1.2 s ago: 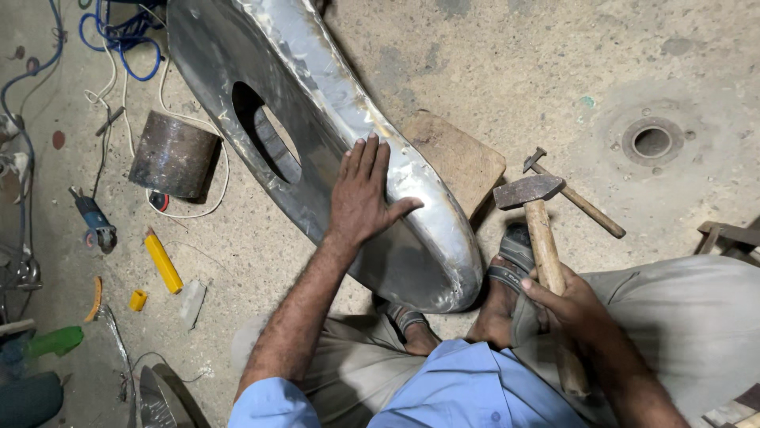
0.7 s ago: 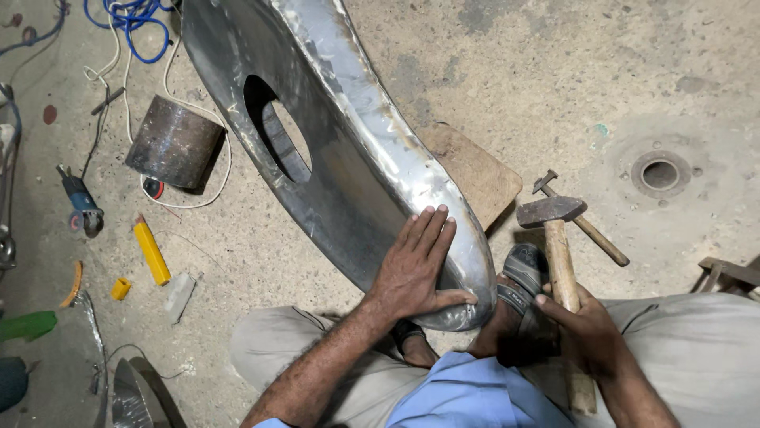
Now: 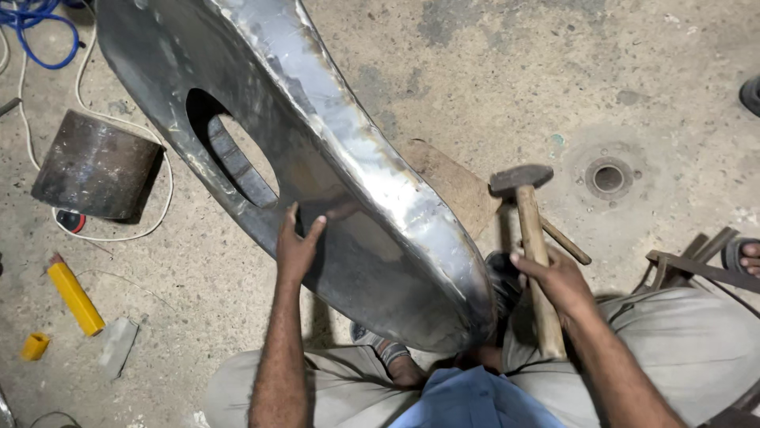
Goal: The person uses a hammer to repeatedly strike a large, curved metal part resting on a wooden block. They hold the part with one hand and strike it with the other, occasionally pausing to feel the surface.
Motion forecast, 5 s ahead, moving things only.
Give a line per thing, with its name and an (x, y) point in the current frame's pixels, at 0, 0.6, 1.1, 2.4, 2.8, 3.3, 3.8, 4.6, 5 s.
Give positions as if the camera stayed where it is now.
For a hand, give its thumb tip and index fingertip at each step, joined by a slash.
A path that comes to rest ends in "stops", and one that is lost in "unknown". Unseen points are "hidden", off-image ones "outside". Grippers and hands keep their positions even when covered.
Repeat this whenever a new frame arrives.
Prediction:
large curved metal part with oval hole: (315, 172) (344, 154) (368, 168) (356, 179) (344, 182) (348, 179) (342, 164) (355, 187) (368, 196)
large wooden-handled hammer: (534, 247) (564, 213) stops
small wooden-handled hammer: (556, 234) (556, 234) hidden hidden hidden hidden hidden (552, 228) (603, 246)
left hand: (320, 217)/(290, 206) (346, 286)/(362, 266) (336, 293)/(355, 280) (348, 286)/(372, 266) (346, 286)/(366, 265) (348, 287)/(371, 269) (459, 271)/(441, 218) (507, 329)/(504, 282) (556, 324)/(529, 299)
right hand: (513, 261)/(521, 249) (507, 252)/(469, 260) (506, 318)/(474, 278) (511, 266)/(485, 257) (445, 281)/(451, 207) (477, 273)/(484, 220) (551, 239)/(558, 234) (553, 250)/(558, 254) (629, 294)/(622, 309)

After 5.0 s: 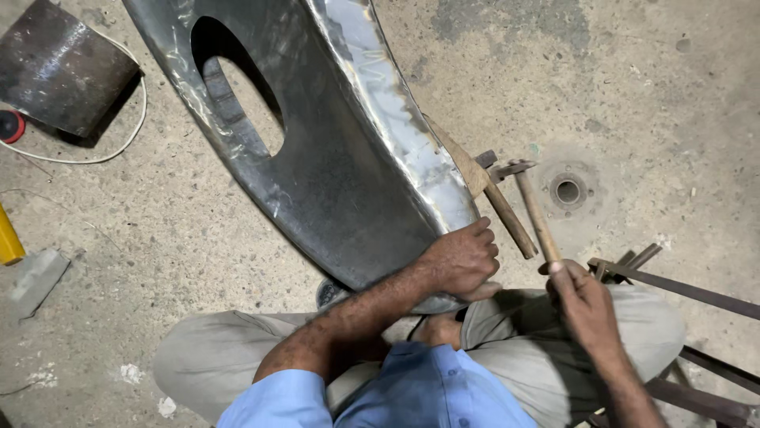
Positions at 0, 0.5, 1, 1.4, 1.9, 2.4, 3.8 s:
large curved metal part with oval hole: (332, 149) (326, 143) (326, 150) (328, 155) (330, 136) (338, 134) (335, 147)
small wooden-handled hammer: (538, 222) (477, 220) (480, 219) (497, 220) (502, 233) (508, 231) (518, 232)
left hand: (494, 286)/(472, 264) (490, 291)/(474, 271) (493, 298)/(471, 273) (491, 304)/(471, 279) (434, 129)/(433, 118) (444, 121)/(429, 132) (444, 116)/(418, 130)
right hand: (554, 262)/(545, 276) (509, 256)/(512, 252) (517, 260)/(519, 259) (527, 256)/(527, 257) (530, 273)/(536, 282) (537, 272)/(538, 279) (540, 272)/(537, 278)

